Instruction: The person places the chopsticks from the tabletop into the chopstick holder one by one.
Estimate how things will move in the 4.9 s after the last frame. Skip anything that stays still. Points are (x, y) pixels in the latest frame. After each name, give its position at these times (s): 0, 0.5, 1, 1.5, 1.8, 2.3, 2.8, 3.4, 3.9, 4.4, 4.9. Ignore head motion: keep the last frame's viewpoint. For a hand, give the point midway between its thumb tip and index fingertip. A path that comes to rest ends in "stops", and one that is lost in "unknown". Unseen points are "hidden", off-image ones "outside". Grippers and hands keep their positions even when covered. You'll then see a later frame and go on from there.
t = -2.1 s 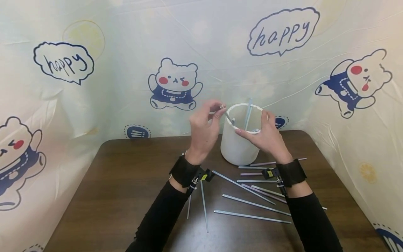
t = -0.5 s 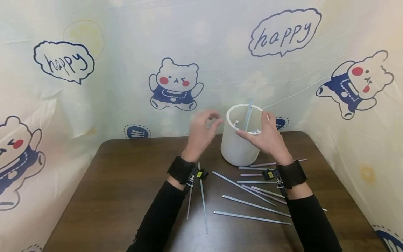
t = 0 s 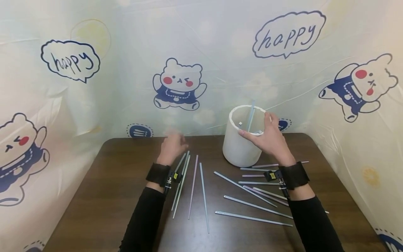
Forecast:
light blue chopstick: (179, 165) (180, 165) hidden hidden hidden hidden hidden (228, 114) (233, 119) (236, 121) (241, 125)
left hand: (185, 145) (181, 160) (183, 154) (178, 154) (173, 142) (173, 106) (194, 92) (221, 99) (232, 108) (236, 117) (238, 124)

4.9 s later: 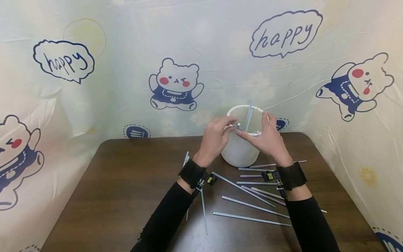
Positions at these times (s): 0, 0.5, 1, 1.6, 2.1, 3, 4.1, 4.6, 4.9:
light teal chopstick: (186, 158) (186, 158) (186, 158) (184, 172) (181, 170) (174, 165) hidden (235, 123) (236, 124)
left hand: (235, 124) (218, 127) (185, 150) (188, 155) (182, 149) (175, 124) (215, 102) (233, 113) (233, 117)

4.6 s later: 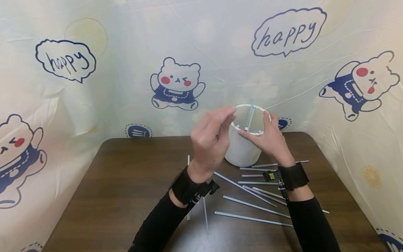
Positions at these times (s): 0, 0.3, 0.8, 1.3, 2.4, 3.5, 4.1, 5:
light green chopstick: (189, 161) (189, 161) (189, 161) (189, 161) (189, 161) (173, 211) hidden hidden
left hand: (234, 113) (234, 117) (234, 126) (236, 128) (187, 154) (181, 156) (176, 147) (171, 102)

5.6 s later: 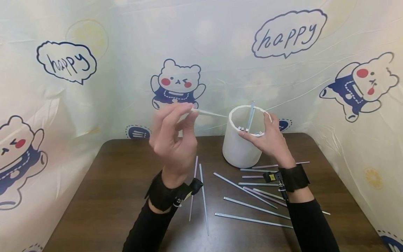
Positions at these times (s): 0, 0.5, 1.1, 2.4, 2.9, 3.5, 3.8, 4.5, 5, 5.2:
light green chopstick: (208, 113) (227, 122) (236, 127) hidden hidden hidden hidden hidden hidden hidden
light purple chopstick: (193, 195) (193, 195) (193, 195) (193, 195) (194, 186) (191, 196) (185, 204) (187, 176) (189, 170) (190, 165)
left hand: (192, 107) (216, 117) (230, 129) (202, 149) (198, 163) (197, 156) (196, 157) (196, 145) (200, 122) (201, 116)

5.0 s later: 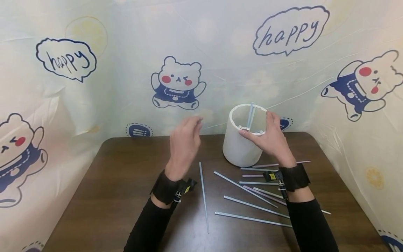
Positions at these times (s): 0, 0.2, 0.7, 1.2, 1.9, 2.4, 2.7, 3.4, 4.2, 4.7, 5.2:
light purple chopstick: (190, 164) (192, 157) (201, 122) (223, 118) (238, 126) (241, 128) (242, 129) (243, 129) hidden hidden hidden
left hand: (200, 120) (201, 114) (195, 107) (216, 110) (233, 122) (236, 126) (237, 127) (236, 127) (204, 150) (203, 165) (197, 164)

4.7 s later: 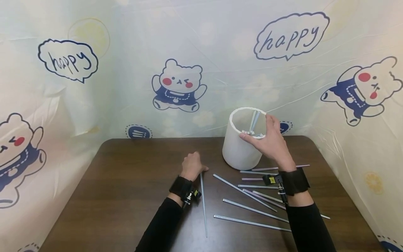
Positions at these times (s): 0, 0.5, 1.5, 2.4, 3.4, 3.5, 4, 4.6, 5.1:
light blue chopstick: (203, 201) (199, 199) (195, 188) hidden hidden hidden (243, 138) (246, 136) (246, 134)
left hand: (203, 167) (197, 166) (195, 151) (194, 119) (224, 133) (226, 132) (235, 133) (240, 134) (238, 131)

